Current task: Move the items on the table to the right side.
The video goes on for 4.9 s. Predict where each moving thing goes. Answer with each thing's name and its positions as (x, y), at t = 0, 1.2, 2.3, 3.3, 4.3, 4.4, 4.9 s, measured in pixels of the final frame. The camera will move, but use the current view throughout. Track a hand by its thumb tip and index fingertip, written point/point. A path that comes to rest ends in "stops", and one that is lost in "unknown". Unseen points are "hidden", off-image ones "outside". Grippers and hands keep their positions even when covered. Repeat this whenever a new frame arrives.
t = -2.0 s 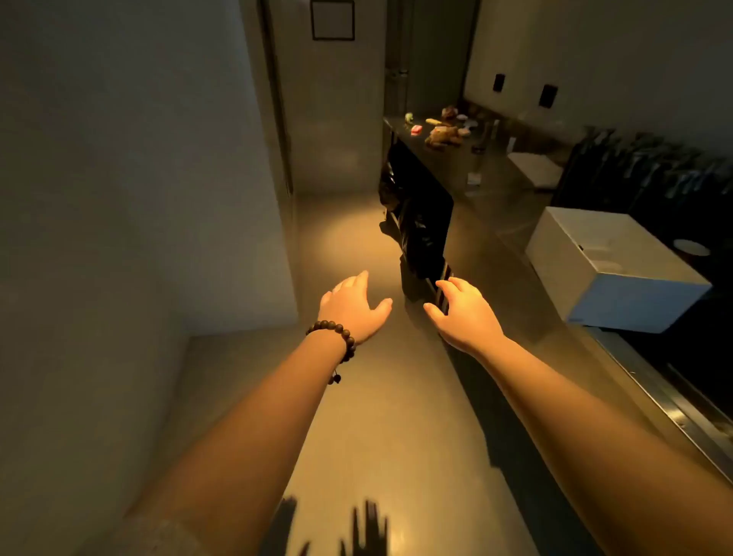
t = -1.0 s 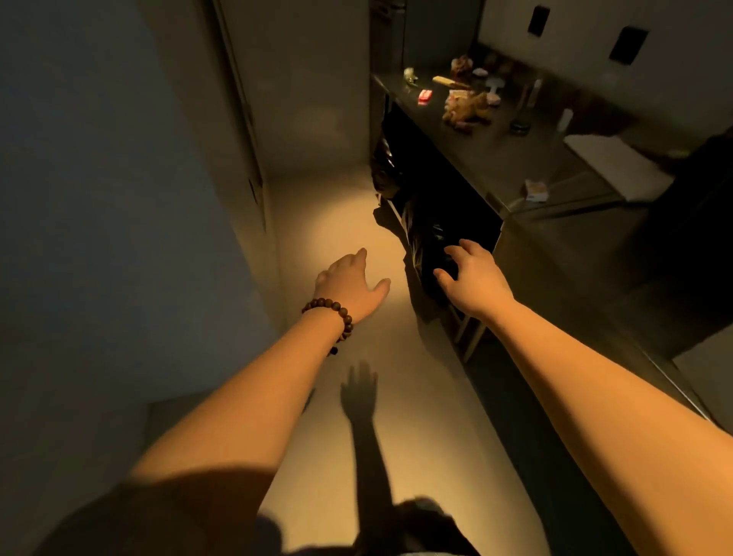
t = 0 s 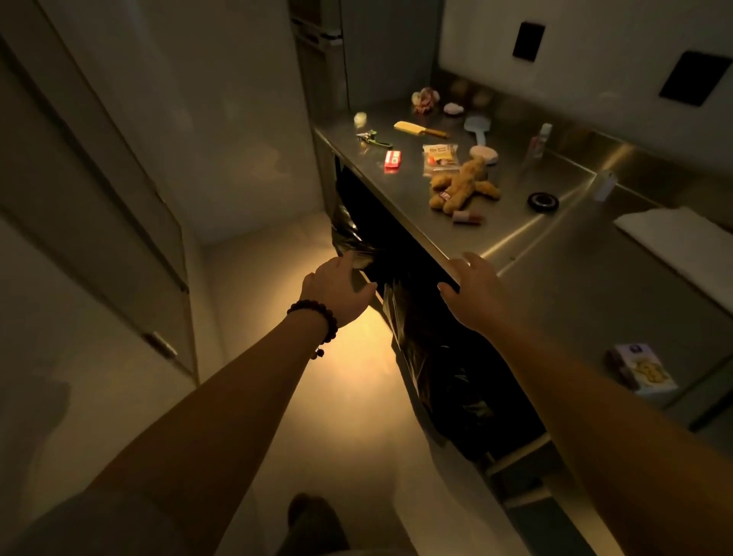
brown teddy bear: (464, 186) (464, 186) (462, 181) (476, 172) (660, 254) (658, 267) (655, 255)
yellow and white snack packet: (440, 158) (440, 158) (440, 158) (451, 166) (608, 228) (612, 241) (600, 232)
left hand: (372, 279)/(350, 250) (434, 162)/(441, 150) (434, 154)/(434, 143) (449, 162)/(458, 147) (619, 218)/(620, 208) (618, 235)/(616, 225) (557, 219)/(579, 187)
right hand: (440, 282)/(450, 260) (463, 178)/(482, 172) (447, 179)/(479, 165) (469, 167)/(490, 160) (641, 256)/(684, 250) (647, 265)/(688, 262) (619, 248)/(665, 248)

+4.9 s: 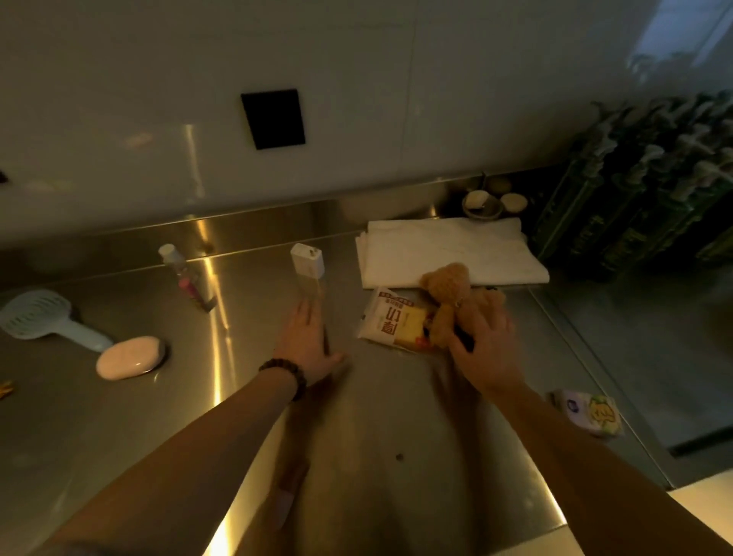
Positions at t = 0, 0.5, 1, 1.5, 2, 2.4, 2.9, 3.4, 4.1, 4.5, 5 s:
round black compact: (324, 340) (349, 342) (481, 307) (527, 312) (515, 308) stops
small purple and yellow tissue pack: (589, 412) (573, 405) (530, 314) (544, 324) stops
red and white box: outside outside outside outside outside outside outside outside (387, 354) (412, 357) (412, 353)
small beige cosmetic tube: (287, 491) (287, 491) (287, 491) (287, 491) (287, 491) (287, 491) (242, 518) (170, 483) (449, 366) (452, 374) (472, 344)
left hand: (349, 348)/(316, 294) (365, 352)/(346, 324) (494, 323)/(478, 277) (529, 329)/(526, 294) (460, 325)/(445, 281) (271, 413)/(244, 364) (113, 541)/(51, 488) (55, 538)/outside (405, 379)/(387, 323) (432, 393)/(418, 314) (421, 366)/(414, 316)
right hand: (446, 331)/(464, 296) (558, 396)/(595, 379) (521, 319)/(549, 294) (522, 326)/(553, 305) (468, 342)/(485, 301) (276, 478)/(287, 410) (206, 541)/(230, 476) (135, 508)/(157, 448) (428, 375)/(448, 345) (430, 383)/(450, 339) (463, 346)/(463, 333)

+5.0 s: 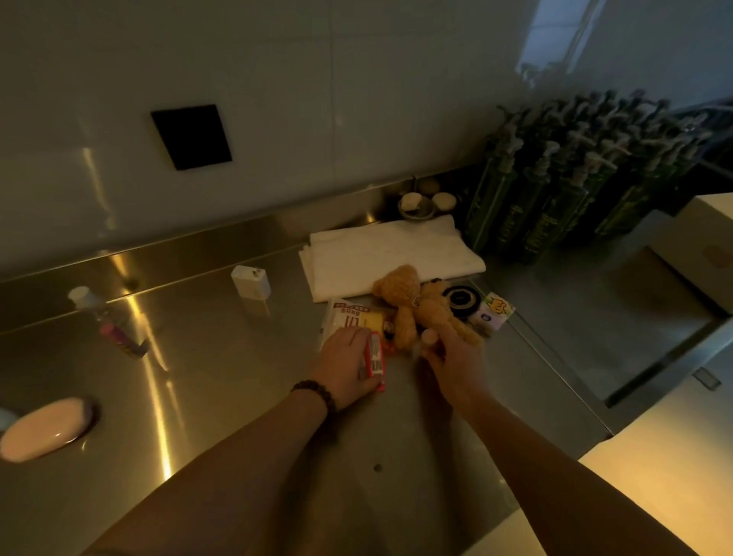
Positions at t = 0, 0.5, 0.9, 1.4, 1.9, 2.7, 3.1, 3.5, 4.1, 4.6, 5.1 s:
red and white box: (374, 360) (385, 326) (388, 330) (383, 325) (379, 319) stops
small beige cosmetic tube: (429, 340) (428, 322) (429, 322) hidden hidden hidden hidden hidden (430, 323) stops
white charger block: (251, 282) (251, 282) (251, 282) (251, 282) (251, 282) (202, 291) (202, 298) (290, 291) (487, 260) stops
small clear bottle with white cap: (90, 307) (90, 307) (90, 307) (90, 307) (90, 307) (106, 295) (117, 295) (215, 256) (393, 241) (413, 247) (413, 227)
pink lip gloss tube: (120, 338) (120, 338) (120, 338) (120, 338) (100, 332) (72, 322) hidden hidden hidden hidden (422, 249)
left hand: (385, 372)/(371, 323) (390, 318)/(385, 289) (392, 311)/(379, 281) (288, 292)/(274, 279) (128, 336)/(93, 351) (135, 303)/(106, 298) (129, 297)/(122, 295) (237, 265)/(225, 255) (408, 247)/(400, 245) (426, 252)/(417, 244) (437, 244)/(429, 242)
right hand: (422, 345)/(420, 331) (419, 331)/(426, 312) (414, 334)/(430, 306) (324, 289)/(337, 257) (231, 295)/(244, 252) (198, 298)/(201, 281) (197, 301)/(199, 282) (283, 292)/(290, 270) (476, 263)/(479, 249) (452, 266)/(451, 245) (424, 242)/(415, 243)

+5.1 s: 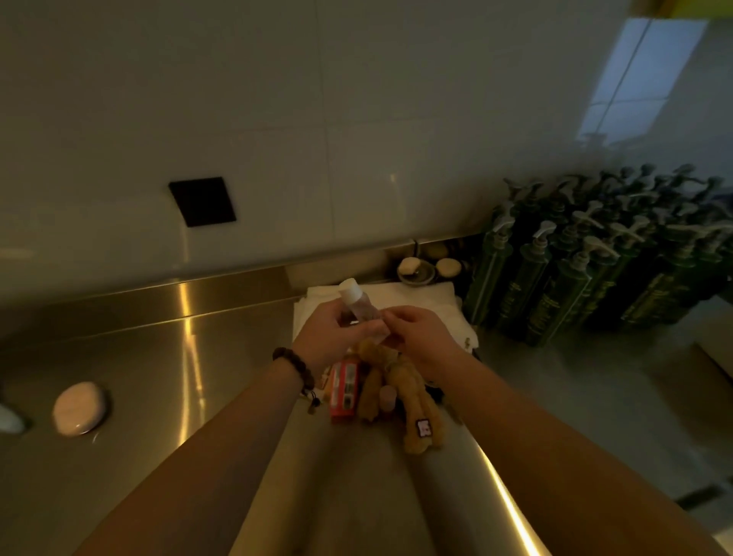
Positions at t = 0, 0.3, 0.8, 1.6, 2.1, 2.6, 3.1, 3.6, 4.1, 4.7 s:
small clear bottle with white cap: (359, 302) (342, 347) (367, 414) (386, 414) stops
pink lip gloss tube: (381, 321) (422, 343) (444, 379) hidden hidden hidden hidden hidden hidden hidden
left hand: (383, 321)/(381, 317) (358, 362)/(350, 347) (381, 432)/(366, 388) (381, 419)/(356, 389) (97, 493)/(40, 476) outside outside outside outside outside
right hand: (385, 314)/(375, 314) (430, 324)/(425, 313) (448, 378)/(443, 376) (383, 357)/(386, 330) (158, 466)/(158, 425) outside outside outside outside outside

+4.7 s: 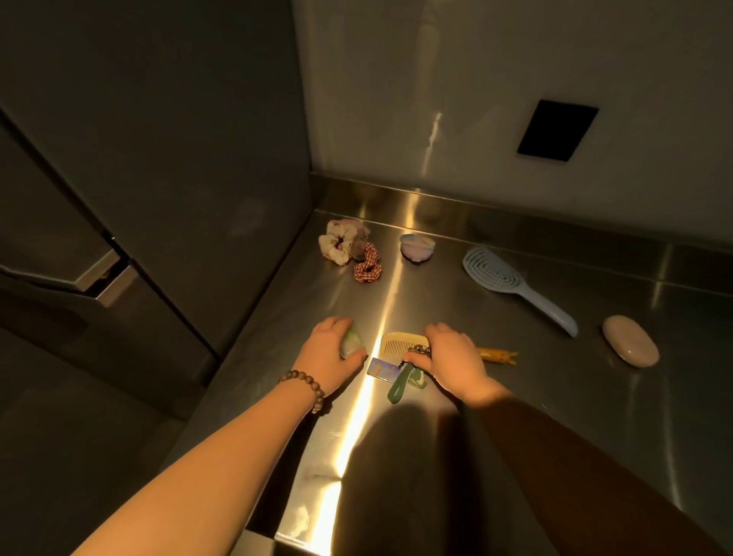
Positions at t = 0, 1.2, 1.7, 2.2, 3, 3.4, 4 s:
keychain with green strap: (402, 374) outside outside outside outside stops
small jar with green top: (350, 343) outside outside outside outside outside hidden
yellow comb with wooden handle: (435, 350) outside outside outside outside outside outside
left hand: (365, 348)/(352, 315) outside outside outside outside outside (561, 489)/(512, 448)
right hand: (404, 351)/(424, 341) outside outside outside outside outside (614, 448)/(596, 416)

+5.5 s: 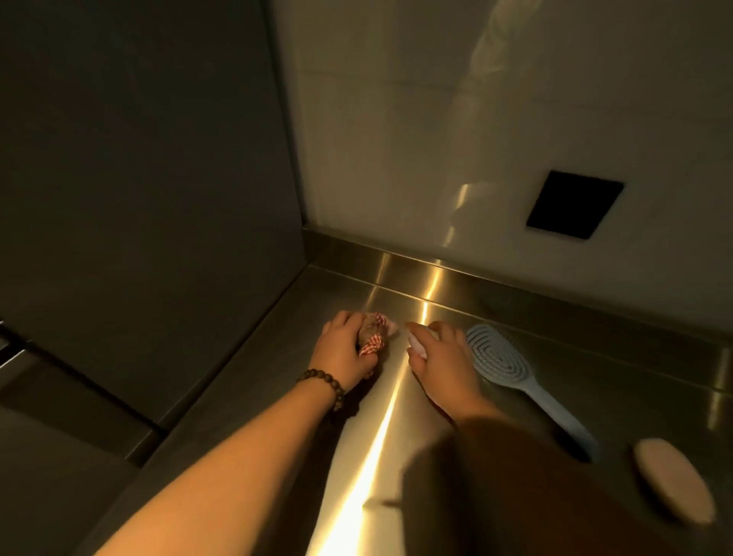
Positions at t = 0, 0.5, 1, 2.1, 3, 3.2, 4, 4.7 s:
bunch of fabric scrunchies: (373, 334) (680, 523) outside outside outside stops
pastel shell-shaped hair clip: (417, 343) outside outside outside hidden hidden hidden hidden
blue hairbrush: (520, 377) (520, 377) (520, 377) (520, 377) (520, 377) (520, 377) (495, 381) (612, 410)
pink oval case: (675, 480) (675, 480) (675, 480) (675, 480) (675, 480) (675, 480) (614, 461) outside
left hand: (377, 351)/(370, 317) outside/(709, 530) outside outside outside/(689, 514) (627, 506)/(578, 438) (534, 444)/(528, 424) (624, 476)/(605, 444)
right hand: (412, 346)/(407, 321) outside outside outside outside (691, 515)/(711, 453) (600, 471)/(600, 428) (727, 526)/outside

